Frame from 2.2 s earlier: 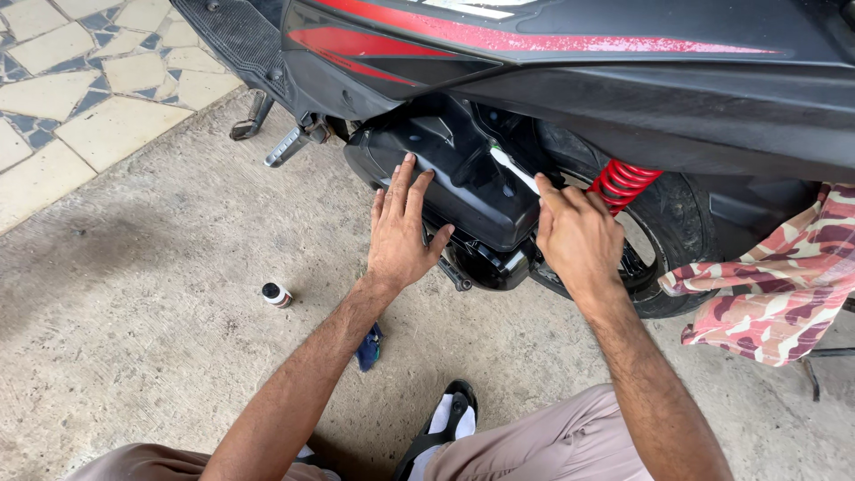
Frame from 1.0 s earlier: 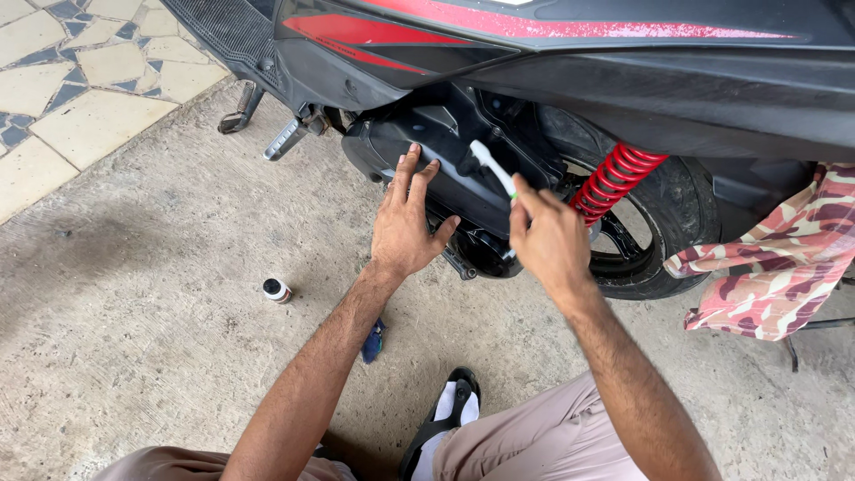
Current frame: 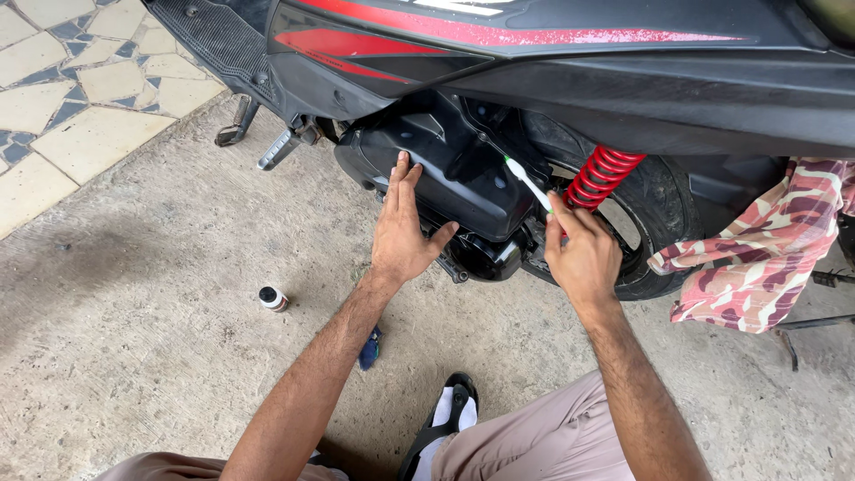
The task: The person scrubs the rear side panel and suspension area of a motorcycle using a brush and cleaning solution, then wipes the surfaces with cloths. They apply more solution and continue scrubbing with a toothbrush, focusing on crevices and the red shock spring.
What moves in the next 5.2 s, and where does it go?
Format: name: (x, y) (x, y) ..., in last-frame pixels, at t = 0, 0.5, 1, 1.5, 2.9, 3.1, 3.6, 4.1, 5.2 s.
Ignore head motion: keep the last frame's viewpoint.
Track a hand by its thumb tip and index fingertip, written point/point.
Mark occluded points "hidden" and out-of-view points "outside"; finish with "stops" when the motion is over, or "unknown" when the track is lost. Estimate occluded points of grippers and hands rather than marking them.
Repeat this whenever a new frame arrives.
white and green toothbrush: (534, 190) (535, 180) (524, 172) (519, 143) (460, 105) (465, 110) (448, 103) (489, 129) (489, 120)
left hand: (453, 229)/(416, 166) (452, 228)/(419, 166) (450, 227)/(420, 166) (453, 203)/(418, 162) (446, 178)/(420, 158) (444, 179)/(417, 155) (441, 174)/(424, 159) (450, 185)/(428, 157) (455, 191)/(425, 155)
right hand: (551, 220)/(552, 197) (550, 205)/(550, 183) (546, 203)/(545, 176) (532, 171)/(532, 152) (464, 124)/(462, 100) (473, 137)/(470, 115) (458, 129)/(454, 106) (493, 155)/(495, 132) (494, 137)/(493, 121)

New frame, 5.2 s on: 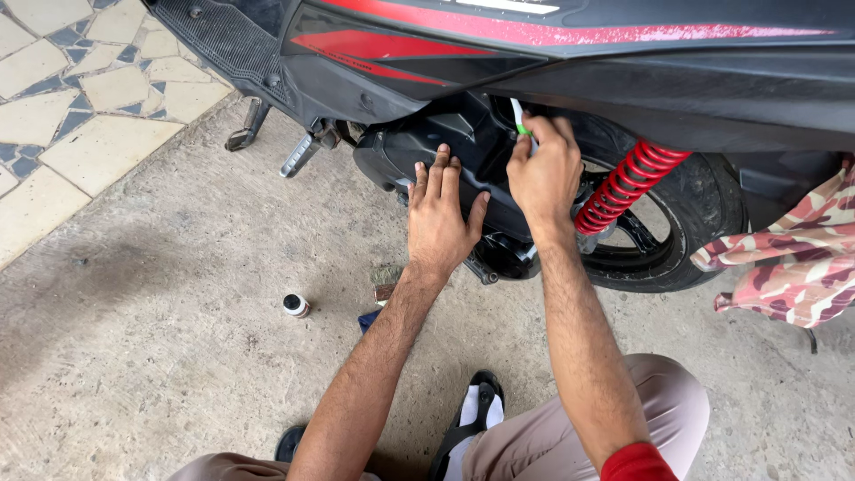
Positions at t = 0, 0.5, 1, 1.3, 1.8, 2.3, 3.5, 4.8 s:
white and green toothbrush: (520, 122) (512, 124) (501, 116) (500, 107) (499, 116) (508, 131) (542, 122) hidden
left hand: (484, 196)/(453, 160) (487, 196)/(451, 158) (484, 199)/(449, 160) (467, 195)/(452, 160) (461, 181)/(452, 167) (463, 184)/(452, 169) (470, 189)/(453, 167) (479, 189)/(456, 164)
right hand: (525, 139)/(523, 123) (513, 144)/(515, 124) (496, 132)/(503, 115) (495, 114)/(497, 108) (493, 122)/(499, 107) (505, 150)/(510, 132) (541, 129)/(543, 116) (522, 128)/(528, 106)

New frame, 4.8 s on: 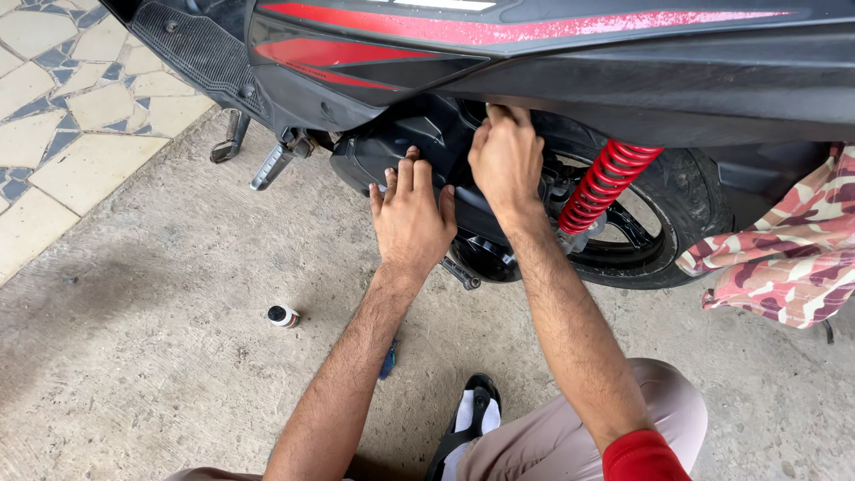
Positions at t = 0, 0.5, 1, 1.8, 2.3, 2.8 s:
left hand: (447, 187)/(421, 162) (488, 186)/(479, 146) (499, 191)/(495, 150) (485, 208)/(478, 166) (485, 217)/(465, 168) (481, 215)/(460, 166)
right hand: (489, 121)/(493, 97) (506, 124)/(509, 110) (514, 125)/(520, 115) (538, 128)/(541, 114) (541, 176)/(539, 151) (533, 169)/(533, 140)

